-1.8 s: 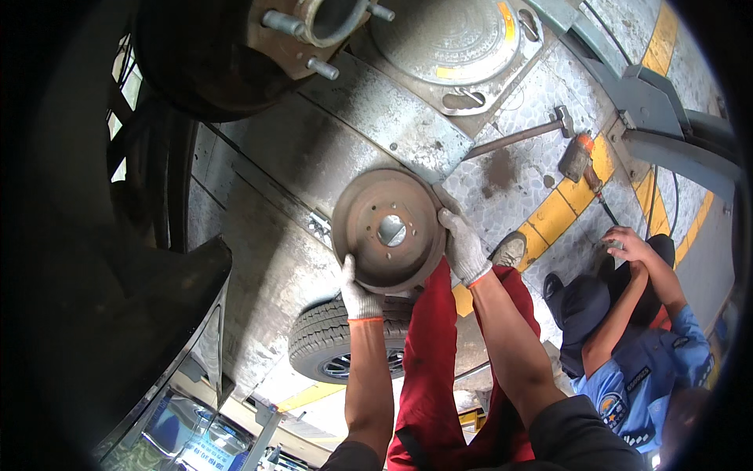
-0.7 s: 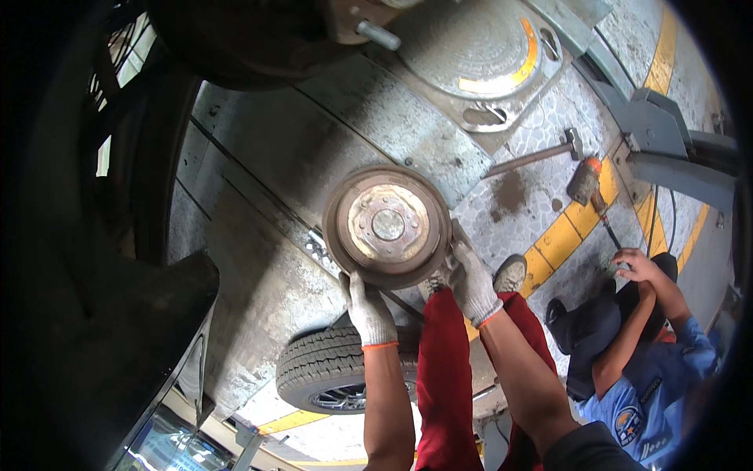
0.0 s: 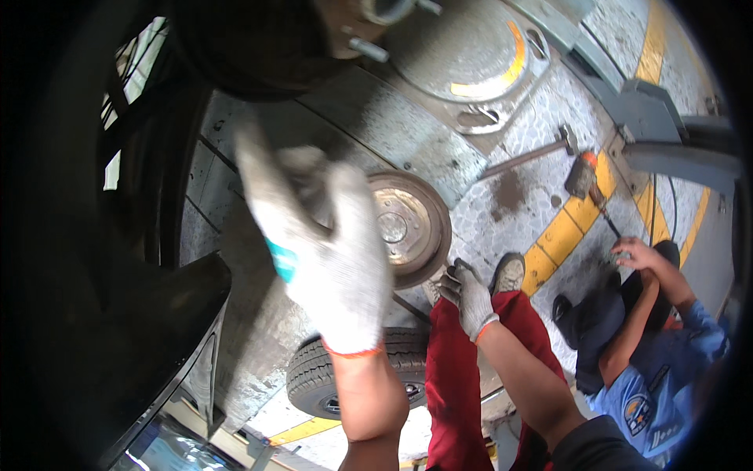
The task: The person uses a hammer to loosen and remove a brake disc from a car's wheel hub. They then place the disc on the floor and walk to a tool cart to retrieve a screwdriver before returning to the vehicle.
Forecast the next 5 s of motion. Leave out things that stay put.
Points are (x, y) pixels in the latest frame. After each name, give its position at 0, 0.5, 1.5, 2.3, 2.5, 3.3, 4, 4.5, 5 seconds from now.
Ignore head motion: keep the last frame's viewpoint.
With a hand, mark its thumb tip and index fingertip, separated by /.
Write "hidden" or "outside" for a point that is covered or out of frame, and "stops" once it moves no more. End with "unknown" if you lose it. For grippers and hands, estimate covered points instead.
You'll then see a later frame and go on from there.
small metal bolt: (411, 166) (411, 166) (411, 166) hidden hidden (472, 292) hidden hidden hidden
left hand: (347, 183)/(258, 133) (433, 132)/(374, 91) (474, 270)/(460, 246) (404, 165)/(386, 154) (425, 174)/(413, 167) (455, 302)/(451, 293) (478, 286)/(476, 267) (427, 279)/(411, 257) (410, 292)/(394, 273)
right hand: (460, 267)/(455, 261) (460, 302)/(452, 296) (460, 314)/(450, 308) (458, 308)/(446, 306) (467, 299)/(452, 297) (464, 303)/(455, 288) (503, 277)/(497, 269) (502, 276)/(499, 271) (480, 280)/(477, 273)

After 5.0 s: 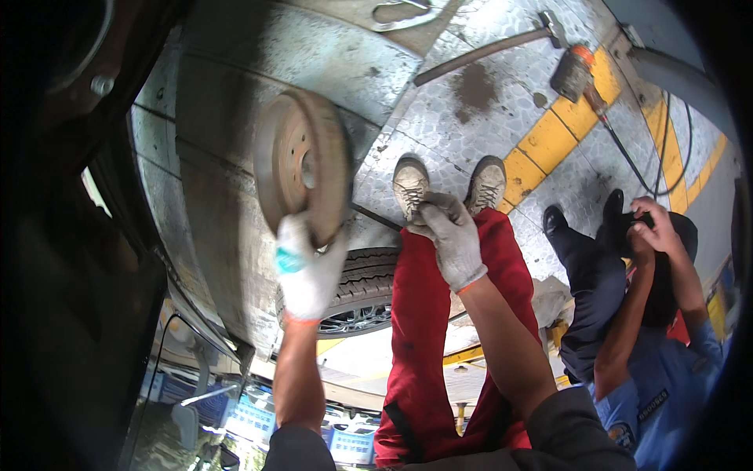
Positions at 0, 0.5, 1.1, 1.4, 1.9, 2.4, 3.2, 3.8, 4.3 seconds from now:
round metal brake drum: (302, 170) (293, 197) (289, 198) (289, 198) (291, 195) (322, 180) outside hidden hidden
small metal bolt: hidden (385, 207) (347, 182) (343, 180) (344, 179) hidden hidden hidden hidden
left hand: (337, 234)/(313, 218) (220, 229)/(234, 206) (209, 223)/(221, 210) (211, 227)/(218, 213) (213, 220)/(221, 209) (261, 198)/(264, 183) unknown
right hand: (428, 206)/(426, 196) (398, 217)/(396, 200) (356, 196)/(357, 185) (349, 189)/(350, 180) (350, 186)/(353, 181) (336, 168)/(343, 159) (485, 338)/(463, 275) unknown

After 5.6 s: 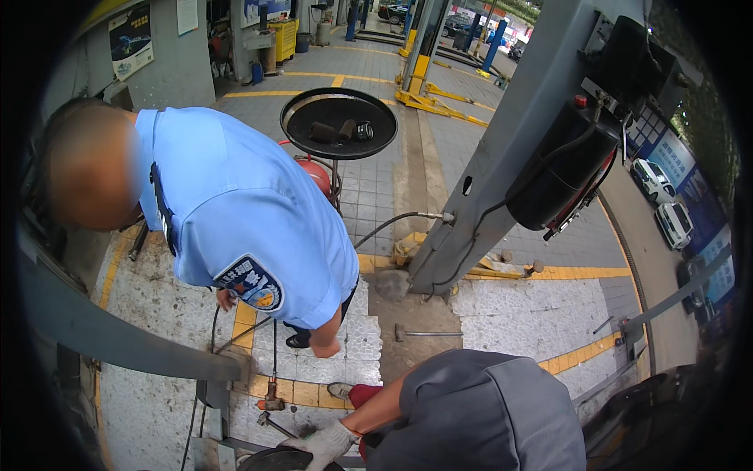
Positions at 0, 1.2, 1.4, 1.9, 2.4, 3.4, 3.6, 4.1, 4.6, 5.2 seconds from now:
round metal brake drum: (286, 463) outside outside outside outside outside outside outside outside outside
left hand: (268, 462)/(266, 453) outside outside outside outside outside outside outside outside outside
right hand: outside/(279, 450) outside outside/(306, 469) outside outside outside outside (310, 468)/outside (348, 411)/(354, 410) (374, 401)/(379, 398)

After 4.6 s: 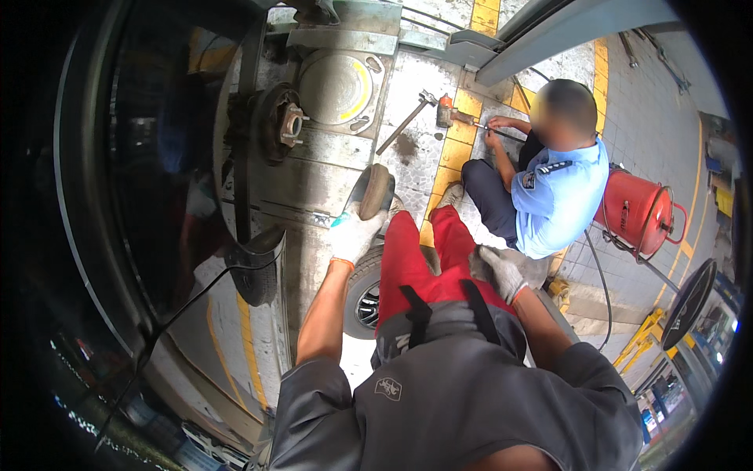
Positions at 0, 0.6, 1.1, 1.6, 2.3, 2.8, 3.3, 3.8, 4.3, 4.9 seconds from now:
round metal brake drum: (372, 197) (320, 167) (331, 179) (336, 177) (336, 177) hidden hidden hidden hidden hidden
left hand: (386, 214)/(365, 212) (332, 178)/(316, 177) (362, 190)/(350, 187) (343, 182)/(359, 187) (379, 182)/(369, 177) (479, 209)/(456, 204) (507, 267)/(489, 256) (512, 346)/(503, 335) (494, 394)/(491, 387) (493, 447)/(492, 441)
right hand: (482, 250)/(475, 250) (474, 269)/(470, 269) (479, 267)/(477, 268) (508, 282)/(503, 282) (429, 354)/(416, 358) (397, 353)/(389, 349) (435, 366)/(427, 360) (457, 407)/(453, 397) (480, 453)/(482, 447) (409, 440)/(406, 438)

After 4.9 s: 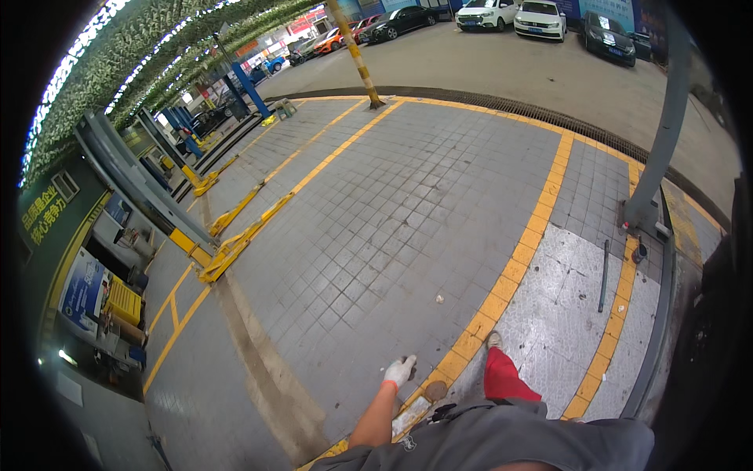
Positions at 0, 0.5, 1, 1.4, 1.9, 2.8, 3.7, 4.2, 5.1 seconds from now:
left hand: (413, 355)/(414, 362) (410, 335)/(407, 343) (339, 204)/(342, 210) (328, 196)/(329, 199) (307, 177)/(307, 178) (278, 149)/(278, 150) (251, 137)/(252, 138) (250, 143)/(252, 145) (236, 138)/(237, 139)
right hand: (565, 428)/(569, 425) (445, 190)/(444, 196) (445, 191)/(451, 194) (393, 158)/(398, 160) (318, 133)/(321, 136) (298, 119)/(300, 121) (285, 125)/(286, 127) (248, 123)/(250, 125) (252, 123)/(252, 124)

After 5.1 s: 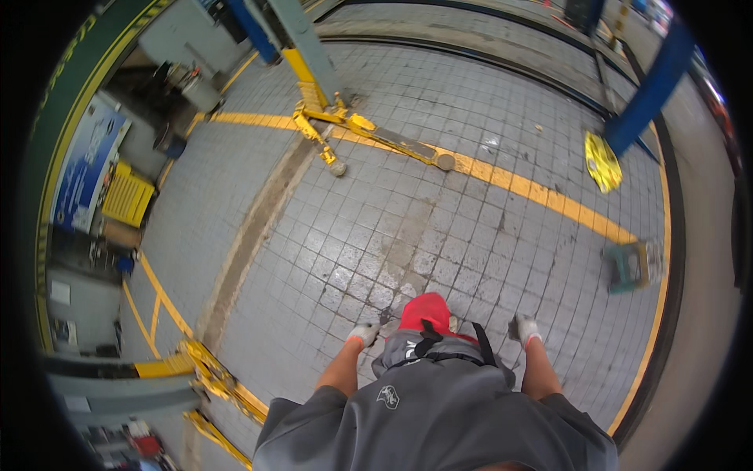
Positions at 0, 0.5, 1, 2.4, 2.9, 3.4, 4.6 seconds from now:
left hand: (381, 325)/(377, 333) (436, 183)/(430, 193) (506, 82)/(498, 89) (569, 25)/(568, 27) (569, 17)/(569, 19) (576, 11)/(577, 14) outside
right hand: (517, 316)/(512, 322) (551, 199)/(551, 205) (580, 144)/(579, 148) (616, 53)/(616, 59) (615, 37)/(614, 38) (620, 41)/(621, 44) (590, 6)/(591, 9)

